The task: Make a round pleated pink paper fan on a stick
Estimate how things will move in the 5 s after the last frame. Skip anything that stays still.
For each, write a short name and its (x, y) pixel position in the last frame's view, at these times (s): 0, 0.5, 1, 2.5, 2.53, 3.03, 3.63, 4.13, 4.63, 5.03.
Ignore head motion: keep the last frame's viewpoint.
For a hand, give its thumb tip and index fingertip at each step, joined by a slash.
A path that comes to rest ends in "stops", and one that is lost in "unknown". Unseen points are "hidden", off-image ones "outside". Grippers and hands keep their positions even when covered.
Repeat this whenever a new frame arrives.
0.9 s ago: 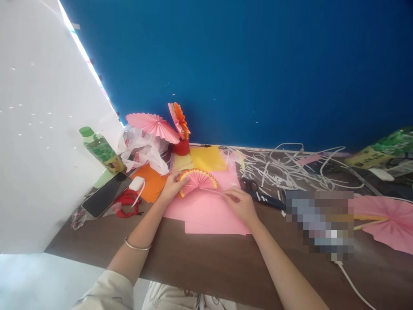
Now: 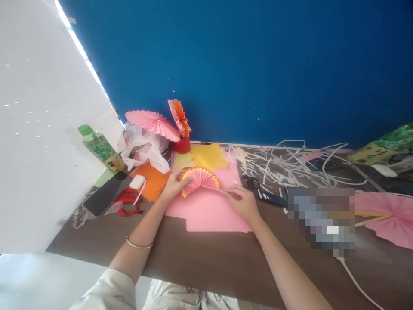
pleated pink paper fan with yellow-orange rim and stick handles: (200, 179) (201, 179) (201, 181) (207, 183) (207, 183) (209, 183) (205, 188) (204, 188) (206, 188) (208, 188)
left hand: (191, 177)/(191, 170) (191, 177)/(192, 171) (193, 178)/(195, 171) (204, 191)/(207, 191) (205, 192)/(207, 192) (201, 188)/(203, 190) (185, 169)/(188, 169) (175, 171)/(178, 172) (209, 212)/(213, 212) (216, 192)/(214, 180)

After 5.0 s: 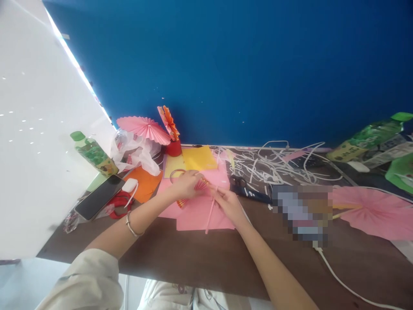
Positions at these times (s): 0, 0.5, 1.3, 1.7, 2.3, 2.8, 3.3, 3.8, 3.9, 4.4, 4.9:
pleated pink paper fan with yellow-orange rim and stick handles: (197, 188) (186, 190) (186, 211) (196, 216) (202, 194) (201, 194) (201, 194) (199, 192) (200, 192) (195, 197) (196, 205)
thin roll of tape: (178, 177) (165, 178) (156, 182) stops
left hand: (204, 192)/(203, 180) (192, 189)/(186, 183) (178, 187)/(194, 184) (188, 192)/(188, 197) (183, 187)/(193, 182) (183, 188)/(192, 184) (182, 188)/(191, 184) (180, 186)/(192, 183) (179, 185)/(191, 182) (175, 185)/(190, 183) (195, 192)/(197, 194)
right hand: (212, 190)/(208, 190) (220, 187)/(215, 192) (210, 195)/(210, 197) (214, 193)/(213, 194) (222, 191)/(216, 188) (217, 194)/(210, 193) (216, 194)/(211, 193) (215, 194)/(209, 189) (215, 193)/(210, 189) (216, 198)/(207, 191) (213, 202)/(205, 200)

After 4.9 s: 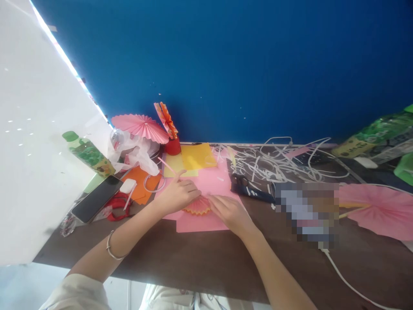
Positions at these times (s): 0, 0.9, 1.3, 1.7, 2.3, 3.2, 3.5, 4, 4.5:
pleated pink paper fan with yellow-orange rim and stick handles: (196, 206) (194, 213) (192, 213) (192, 201) (191, 204) (186, 185) (199, 164) (197, 155) (195, 157)
left hand: (195, 193)/(197, 194) (192, 197)/(188, 202) (191, 197)/(189, 203) (169, 171)/(163, 182) (195, 167)/(192, 175) (213, 194)/(216, 189) (215, 206)/(219, 200) (206, 184)/(212, 185) (205, 185)/(208, 192)
right hand: (213, 203)/(205, 201) (212, 206)/(207, 207) (212, 205)/(206, 202) (216, 202)/(215, 205) (218, 203)/(210, 201) (219, 195)/(216, 195) (224, 191)/(220, 188) (212, 195)/(207, 186) (209, 194)/(205, 190)

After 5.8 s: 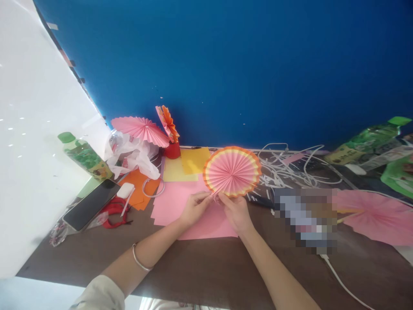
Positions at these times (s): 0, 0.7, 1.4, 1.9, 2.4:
pleated pink paper fan with yellow-orange rim and stick handles: (232, 173) (236, 176) (243, 179) (252, 185) (269, 181)
left hand: (213, 196)/(216, 204) (213, 196)/(214, 205) (212, 199)/(217, 194) (212, 199)/(217, 203) (189, 181)/(186, 170)

